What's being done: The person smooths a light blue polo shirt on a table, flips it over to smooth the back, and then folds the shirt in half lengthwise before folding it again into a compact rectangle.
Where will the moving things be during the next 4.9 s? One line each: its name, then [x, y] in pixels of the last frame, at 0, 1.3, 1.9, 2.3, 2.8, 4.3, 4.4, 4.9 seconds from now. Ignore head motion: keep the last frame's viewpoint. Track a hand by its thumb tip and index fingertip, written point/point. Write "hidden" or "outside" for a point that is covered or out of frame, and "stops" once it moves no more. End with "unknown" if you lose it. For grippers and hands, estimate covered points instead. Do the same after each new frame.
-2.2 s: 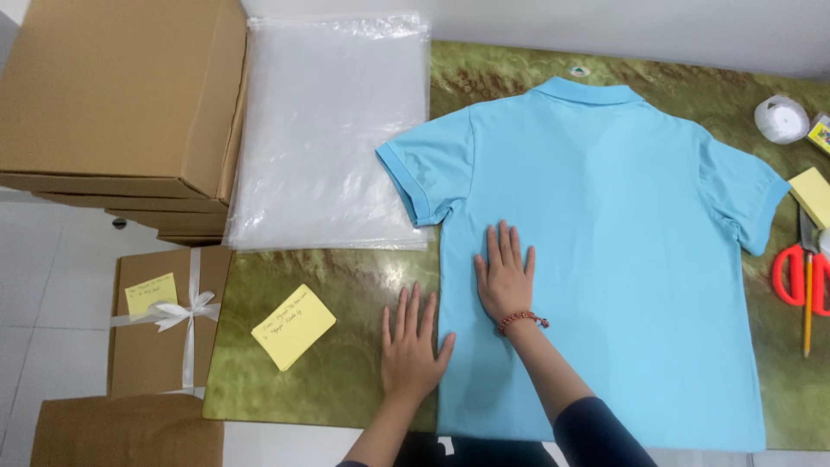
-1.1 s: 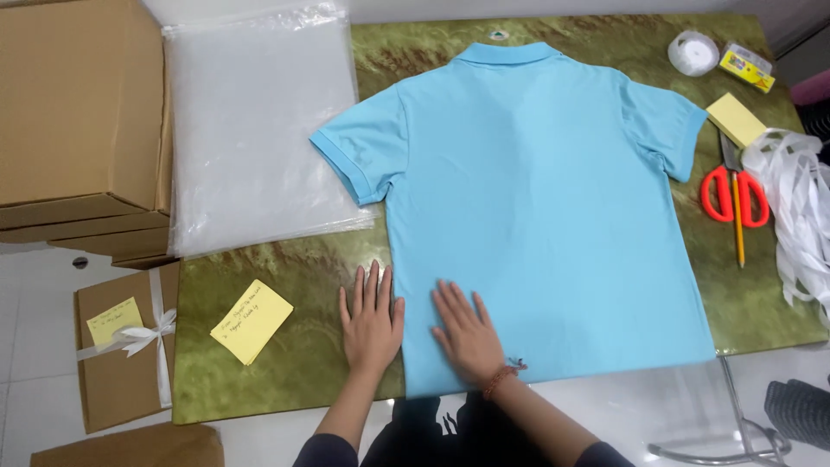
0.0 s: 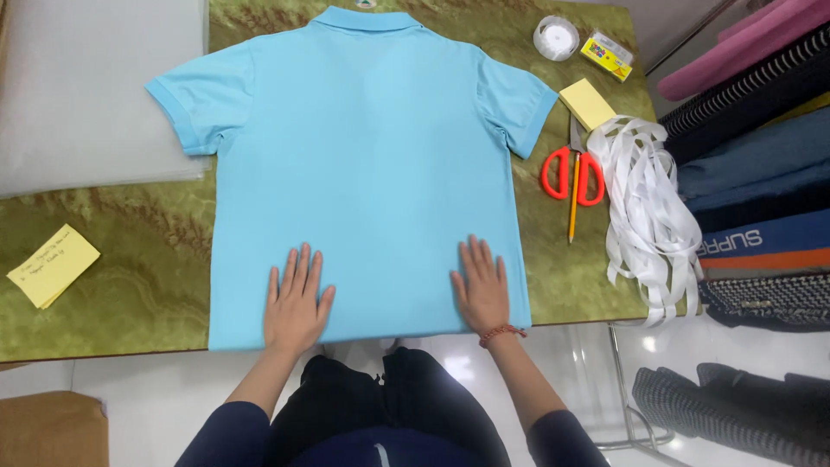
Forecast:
left hand: [334, 290]/[320, 255] [343, 158]/[328, 122] [327, 139]/[295, 109] [346, 156]/[343, 132] [503, 149]/[495, 138] [502, 134]/[494, 135] stops
right hand: [452, 274]/[460, 243] [436, 166]/[440, 141] [450, 182]/[465, 160] [461, 193]/[461, 165] [539, 122]/[534, 109] [508, 100]/[505, 77] [509, 110]/[504, 85] [490, 78]/[490, 54]

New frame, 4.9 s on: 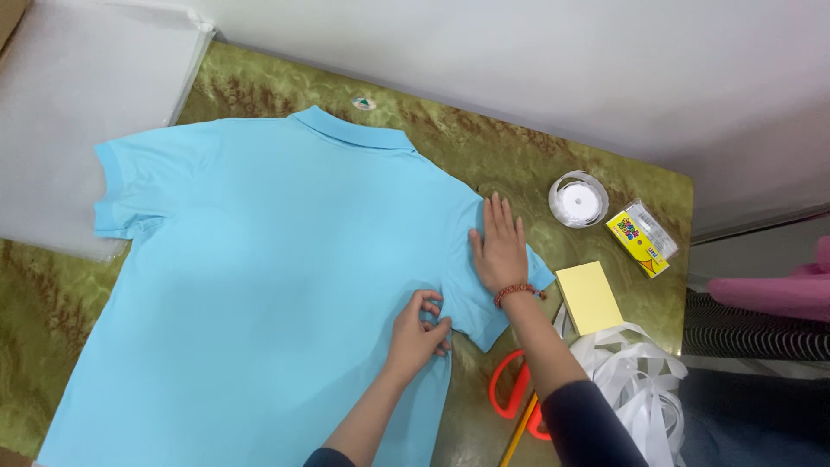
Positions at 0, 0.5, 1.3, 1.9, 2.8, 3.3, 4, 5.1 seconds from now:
light blue polo shirt: [283, 306] [283, 306] [283, 306] [283, 306] [283, 306] [283, 306] [274, 283] [280, 305]
left hand: [448, 321]/[442, 303] [446, 324]/[442, 307] [444, 365]/[450, 351] [195, 347]/[190, 306] [160, 180]/[163, 151] [141, 173]/[126, 131] [142, 155]/[130, 120] [95, 352]/[91, 322]
right hand: [473, 230]/[485, 200] [468, 280]/[477, 244] [440, 318]/[455, 284] [275, 291]/[304, 258] [186, 211]/[203, 181] [173, 210]/[201, 177] [174, 210]/[202, 178] [202, 155]/[216, 145]

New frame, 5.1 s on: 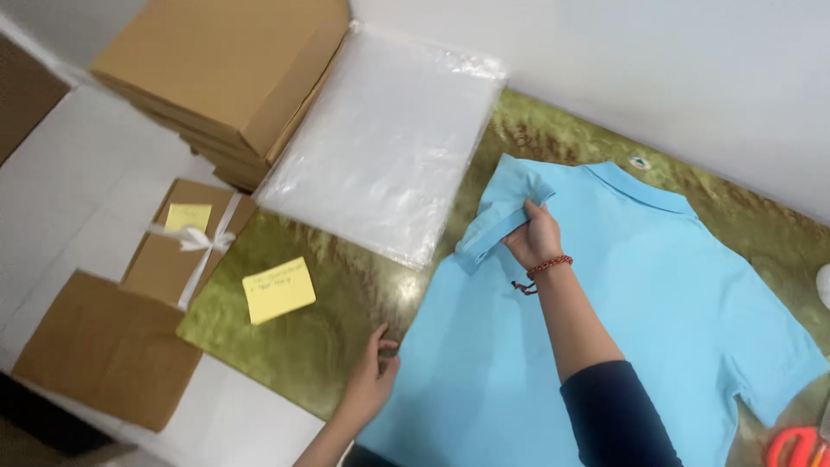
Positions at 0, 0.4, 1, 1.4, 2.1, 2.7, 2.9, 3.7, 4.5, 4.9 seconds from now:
light blue polo shirt: [577, 350] [581, 361] [632, 391] [627, 382] [615, 380] [622, 429] [627, 427] [625, 409] [639, 413] [639, 375]
left hand: [397, 359]/[385, 328] [385, 464]/[378, 466] outside outside outside outside outside outside [512, 386]/[519, 374] [528, 247]/[538, 238]
right hand: [527, 201]/[526, 191] [550, 198]/[524, 188] [659, 234]/[628, 219] [682, 262]/[649, 247] [694, 380]/[709, 366] outside outside outside [688, 434]/[662, 415] [669, 350]/[650, 348]

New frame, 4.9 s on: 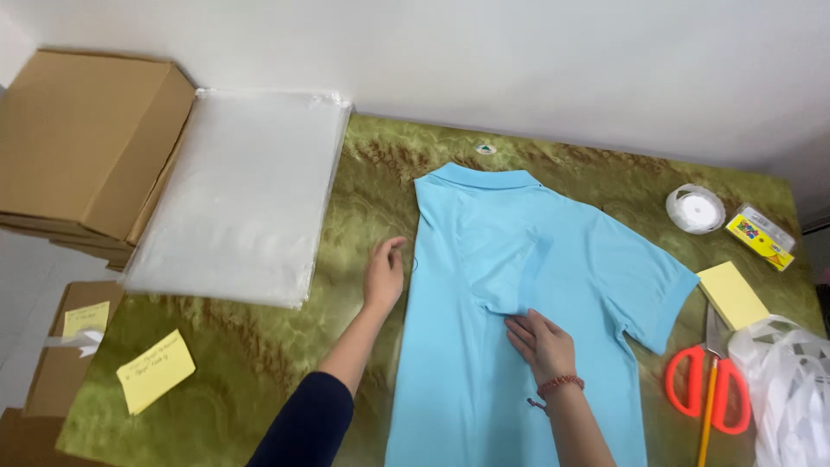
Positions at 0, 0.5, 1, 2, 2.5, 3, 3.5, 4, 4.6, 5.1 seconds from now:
left hand: [395, 252]/[404, 241] [432, 183]/[426, 183] [442, 184]/[434, 171] [413, 252]/[406, 259] [426, 255]/[418, 264] [413, 259]/[406, 273] [415, 316]/[402, 329] [406, 326]/[395, 323] [400, 367]/[387, 352] [393, 385]/[380, 370]
right hand: [528, 311]/[523, 314] [521, 302]/[519, 312] [516, 307]/[524, 314] [519, 296]/[521, 301] [518, 297]/[520, 297] [517, 300]/[517, 300] stops

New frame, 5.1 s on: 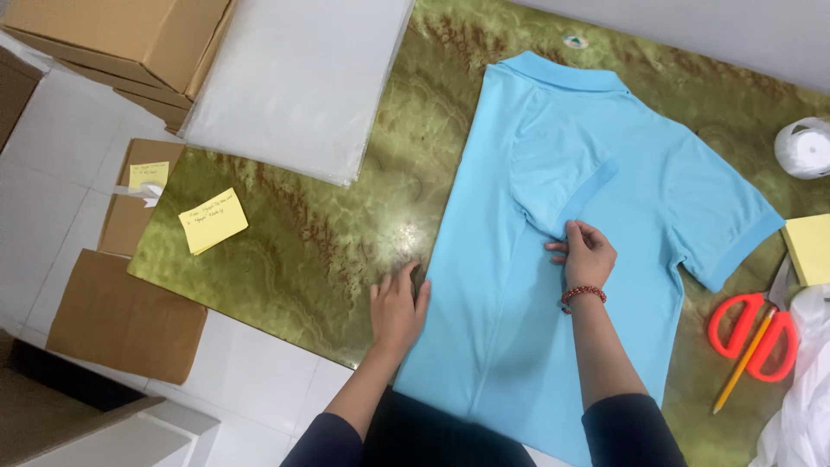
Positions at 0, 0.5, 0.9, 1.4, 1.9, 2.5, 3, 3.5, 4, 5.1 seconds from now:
light blue polo shirt: [555, 257] [560, 253] [561, 257] [561, 238] [565, 240] [565, 243] [563, 239] [560, 249] stops
left hand: [427, 279]/[416, 264] [479, 147]/[469, 139] [476, 117]/[489, 95] [521, 115]/[519, 89] [499, 91]/[499, 92] [505, 84]/[501, 88] [511, 105]/[512, 85] [487, 116]/[498, 100] [492, 121]/[497, 97] [493, 166]/[497, 140]
right hand: [570, 225]/[570, 226] [600, 188]/[598, 206] [574, 197]/[587, 211] [595, 164]/[602, 162] [480, 206]/[479, 208] [535, 220]/[549, 205] [714, 227]/[723, 219] [527, 228]/[529, 209] [539, 223]/[535, 213] [623, 225]/[626, 220]

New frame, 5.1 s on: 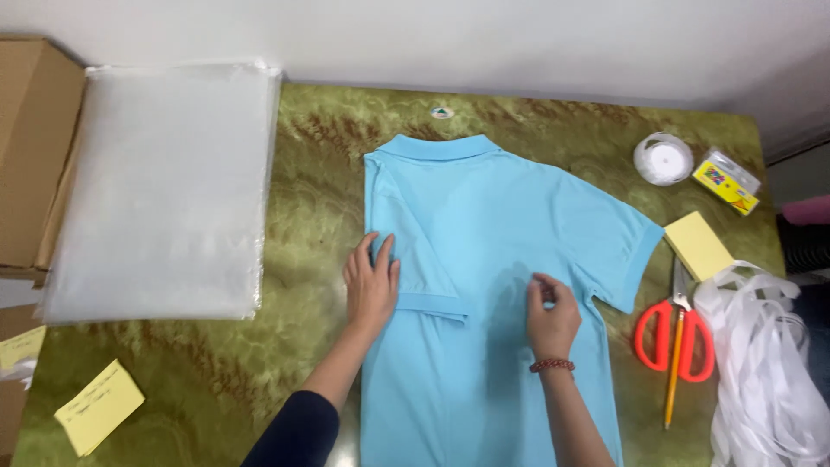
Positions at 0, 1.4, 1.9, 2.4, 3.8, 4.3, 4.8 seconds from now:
light blue polo shirt: [482, 318] [492, 327] [470, 338] [462, 361] [448, 332] [446, 349] [446, 350]
left hand: [396, 263]/[391, 237] [614, 248]/[599, 213] [569, 254]/[540, 197] [552, 229]/[553, 156] [396, 423]/[401, 400] outside outside
right hand: [535, 285]/[537, 278] [580, 243]/[577, 224] [590, 410]/[608, 397] outside/[557, 455] outside outside outside

